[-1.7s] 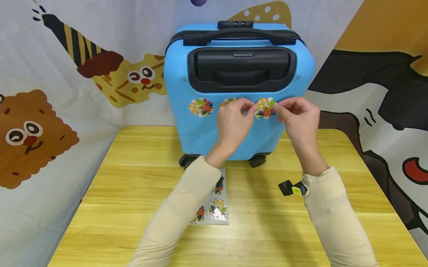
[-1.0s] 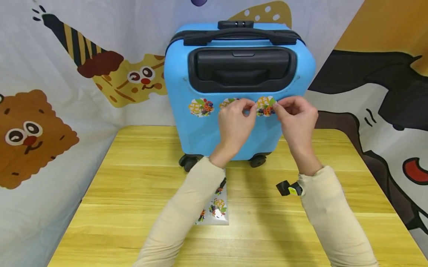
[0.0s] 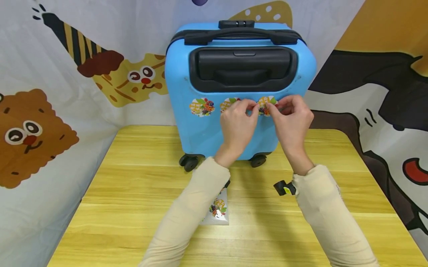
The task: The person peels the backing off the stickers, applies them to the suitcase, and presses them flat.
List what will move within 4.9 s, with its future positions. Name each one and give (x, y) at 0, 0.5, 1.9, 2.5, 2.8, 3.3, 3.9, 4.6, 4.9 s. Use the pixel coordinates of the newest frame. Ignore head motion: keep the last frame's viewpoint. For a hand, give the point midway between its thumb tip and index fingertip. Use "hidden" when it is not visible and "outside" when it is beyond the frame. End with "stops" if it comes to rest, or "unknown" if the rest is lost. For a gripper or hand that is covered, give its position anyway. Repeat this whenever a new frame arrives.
left hand: (259, 104) (257, 105) (258, 102) (258, 103) (258, 103) (258, 103) (258, 104) (245, 116) (231, 127)
right hand: (277, 103) (277, 103) (275, 99) (275, 101) (273, 103) (280, 101) (280, 108) (278, 115) (275, 123)

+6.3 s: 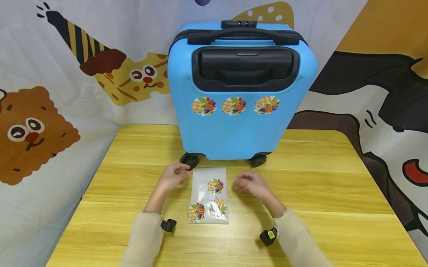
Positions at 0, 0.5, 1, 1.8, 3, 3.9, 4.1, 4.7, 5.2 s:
round fruit sticker: (197, 212) (197, 212) (197, 212) (198, 214) (202, 207) (204, 199) (204, 200) (210, 199) (209, 200)
white sticker backing sheet: (209, 195) (209, 195) (207, 195) (208, 195) (211, 188) (217, 189) stops
left hand: (190, 171) (187, 182) (191, 187) (196, 189) (194, 184) (201, 187) (203, 187) (210, 187) (210, 187)
right hand: (237, 182) (231, 187) (230, 189) (226, 190) (232, 186) (237, 189) (238, 187) (217, 192) (214, 195)

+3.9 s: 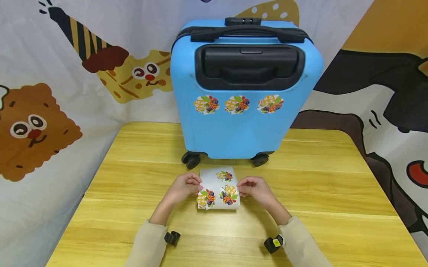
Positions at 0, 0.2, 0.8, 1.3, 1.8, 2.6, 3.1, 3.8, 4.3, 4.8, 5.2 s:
round fruit sticker: (206, 199) (206, 200) (212, 199) (211, 200) (211, 200) (210, 204) (211, 201) (214, 199) (217, 193) (217, 188) (215, 178)
left hand: (203, 185) (205, 186) (212, 186) (212, 186) (212, 187) (209, 189) (204, 189) (197, 194) (205, 193) (207, 190) (208, 179)
right hand: (239, 188) (240, 186) (218, 191) (216, 194) (216, 195) (216, 199) (217, 200) (221, 197) (223, 192) (223, 187) (223, 177)

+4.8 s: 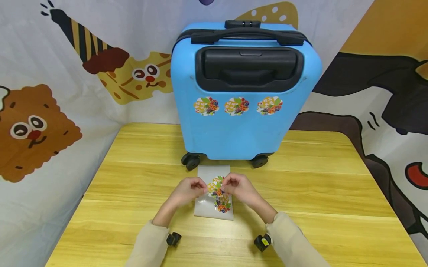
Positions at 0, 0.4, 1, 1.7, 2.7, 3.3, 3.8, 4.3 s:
round fruit sticker: (217, 189) (215, 179) (214, 158) (210, 137) (210, 128) stops
left hand: (207, 191) (207, 180) (207, 157) (202, 135) (201, 126) stops
right hand: (223, 188) (223, 178) (223, 156) (219, 136) (219, 127) stops

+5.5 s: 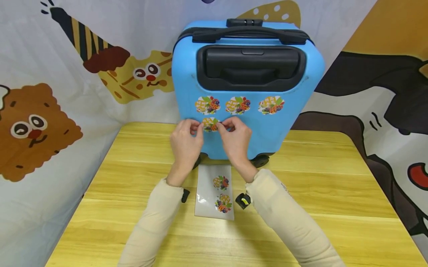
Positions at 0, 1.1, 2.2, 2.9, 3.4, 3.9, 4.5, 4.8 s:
right hand: (220, 123) (223, 125) (212, 131) (211, 120) (212, 135) (213, 124) (218, 125) (211, 127)

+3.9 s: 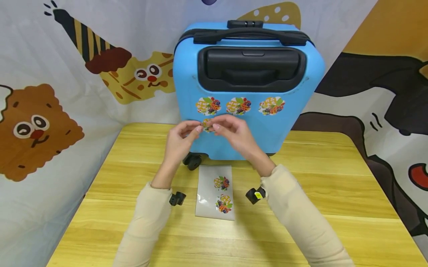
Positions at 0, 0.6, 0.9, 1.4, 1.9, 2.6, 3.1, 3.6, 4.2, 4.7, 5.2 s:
left hand: (202, 126) (202, 126) (202, 125) (203, 125) (202, 126) (202, 126) (203, 126) (203, 126) (203, 126) (202, 129) (200, 142)
right hand: (214, 124) (219, 126) (212, 128) (219, 128) (211, 132) (212, 128) (213, 132) (215, 131) (222, 128) (229, 132) (233, 147)

